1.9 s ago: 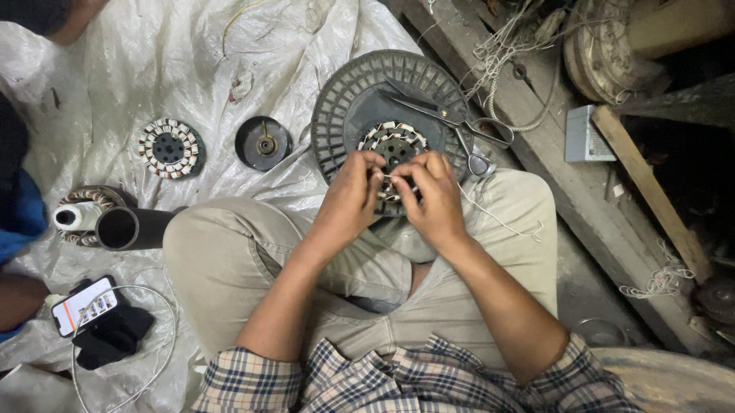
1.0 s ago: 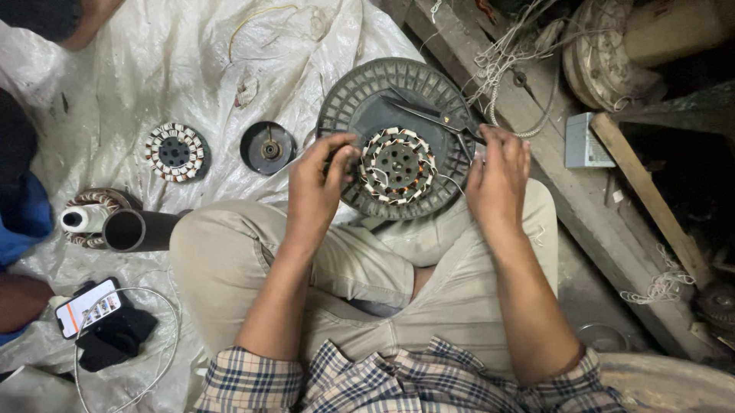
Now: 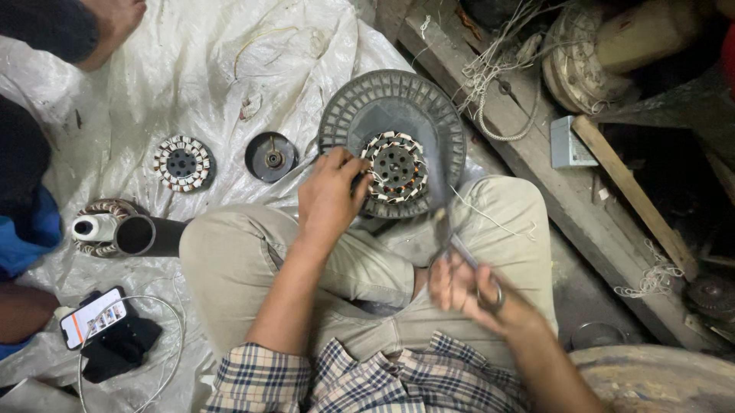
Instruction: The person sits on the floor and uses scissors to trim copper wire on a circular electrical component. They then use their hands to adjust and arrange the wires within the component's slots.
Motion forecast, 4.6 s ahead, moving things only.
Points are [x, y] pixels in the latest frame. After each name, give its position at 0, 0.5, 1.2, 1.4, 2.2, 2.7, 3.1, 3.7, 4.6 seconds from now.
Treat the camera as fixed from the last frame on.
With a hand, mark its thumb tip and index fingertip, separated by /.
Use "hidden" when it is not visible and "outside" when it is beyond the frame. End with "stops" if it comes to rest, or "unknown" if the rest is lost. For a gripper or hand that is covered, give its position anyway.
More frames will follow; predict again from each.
large metal scissors: [446, 235] [385, 247] [374, 222] [372, 220] [452, 139] stops
short white wire lead: [373, 174] [361, 176] [356, 177] [346, 172] [383, 195] [392, 193] [389, 194] [383, 188] [381, 189]
left hand: [369, 180]/[366, 168] [350, 176]/[345, 172] [349, 176]/[344, 177] [338, 166]/[340, 171] [385, 203]/[376, 188] [387, 194]/[382, 184] [381, 190]/[372, 182] [370, 173]/[368, 175] [368, 190]/[365, 184]
right hand: [488, 269]/[441, 269] [433, 276]/[400, 297] [411, 234]/[383, 265] [408, 239]/[384, 265] [454, 177]/[477, 166] [418, 186]/[422, 177] [398, 187]/[397, 170] [392, 190]/[394, 165] [394, 189]/[393, 174]

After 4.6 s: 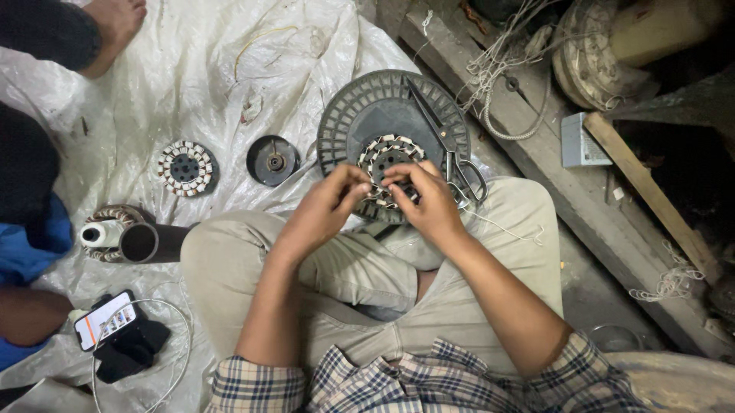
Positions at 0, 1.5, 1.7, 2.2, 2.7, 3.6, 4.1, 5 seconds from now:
short white wire lead: [378, 188] [383, 187] [375, 190] [381, 196] [374, 203] [370, 193] [377, 194] [383, 195]
left hand: [364, 189]/[361, 183] [378, 197]/[375, 189] [363, 180]/[362, 177] [382, 202]/[377, 191] [368, 217]/[351, 226] [361, 180]/[358, 175] [371, 195]/[367, 196] [374, 196]/[369, 184]
right hand: [390, 188]/[389, 172] [390, 190]/[387, 159] [388, 195]/[380, 165] [390, 192]/[391, 171] [388, 196]/[392, 154] [387, 195]/[382, 156] [393, 186]/[392, 155] [392, 194]/[393, 151]

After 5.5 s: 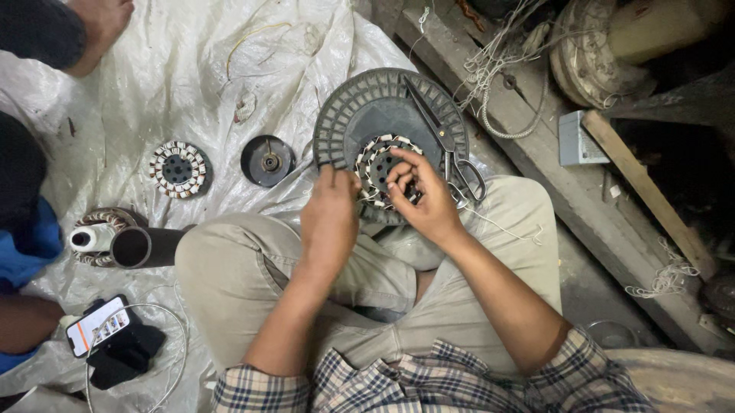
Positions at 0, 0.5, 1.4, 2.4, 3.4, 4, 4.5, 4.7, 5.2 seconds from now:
short white wire lead: [372, 196] [388, 193] [368, 197] [368, 198] [371, 199] [372, 197] [372, 197] [372, 195] [370, 189]
left hand: [361, 187]/[356, 182] [384, 195]/[379, 180] [357, 174]/[348, 165] [360, 177]/[351, 168] stops
right hand: [389, 189]/[392, 153] [392, 185]/[397, 148] [380, 195]/[376, 156] [382, 198]/[375, 162] [387, 199]/[375, 156] [385, 197]/[389, 146] [390, 194]/[390, 149] [388, 195]/[386, 147] [383, 193]/[366, 153]

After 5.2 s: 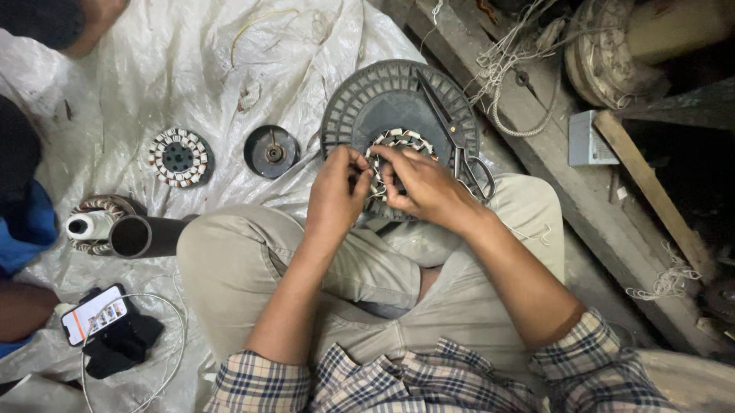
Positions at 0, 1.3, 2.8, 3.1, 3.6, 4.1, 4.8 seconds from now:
left hand: [369, 173]/[357, 161] [378, 196]/[376, 186] [387, 177]/[392, 166] [384, 164]/[385, 157] [381, 171]/[384, 162] [385, 179]/[391, 168] [376, 196]/[383, 184]
right hand: [389, 187]/[373, 147] [422, 211]/[422, 196] [405, 250]/[401, 240] [401, 256]/[398, 247] [403, 258]/[398, 247] [406, 251]/[404, 238] [407, 259]/[408, 245]

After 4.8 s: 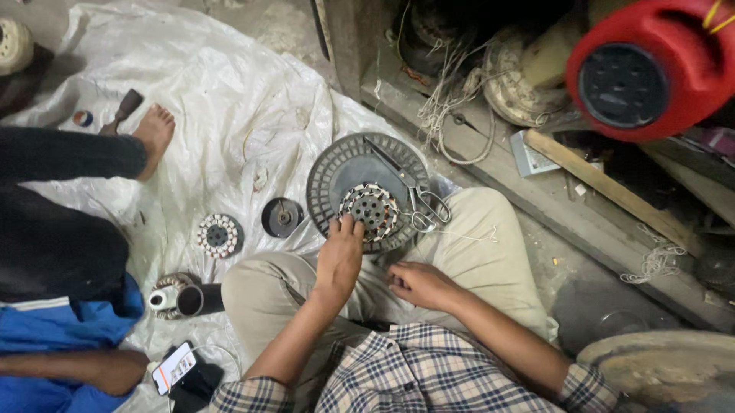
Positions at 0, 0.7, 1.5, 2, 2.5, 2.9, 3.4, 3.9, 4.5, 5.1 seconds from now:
left hand: [354, 241]/[358, 230] [362, 236]/[362, 227] [362, 233]/[355, 225] [364, 223]/[365, 217] [363, 233]/[354, 226] [356, 236]/[348, 227] [345, 234]/[346, 228] stops
right hand: [393, 290]/[394, 278] [394, 289]/[393, 277] [394, 290]/[397, 279] [392, 290]/[391, 280] [392, 293]/[392, 282] [391, 286]/[390, 278] [370, 235]/[371, 229] [369, 244]/[365, 233] [373, 235]/[357, 215] [370, 237]/[340, 218]

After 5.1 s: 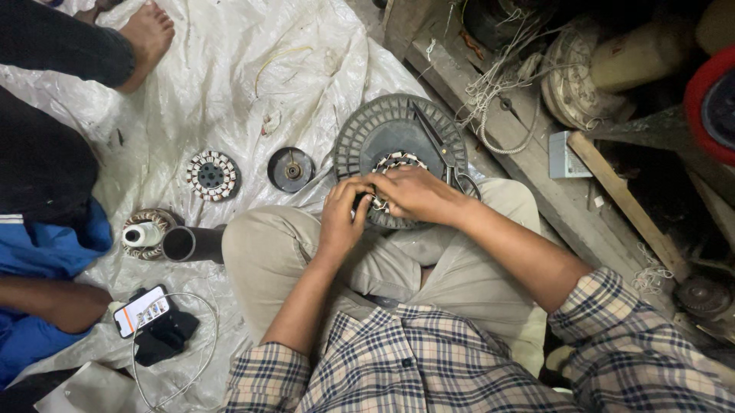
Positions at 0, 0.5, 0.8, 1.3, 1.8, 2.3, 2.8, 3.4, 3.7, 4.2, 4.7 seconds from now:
right hand: [390, 205]/[364, 179] [397, 211]/[384, 170] [397, 205]/[395, 165] [396, 209]/[386, 174] [394, 206]/[401, 156] [390, 202]/[374, 163] [392, 203]/[372, 175] [396, 205]/[373, 179] [395, 209]/[365, 181] [401, 202]/[390, 161] [393, 204]/[381, 181]

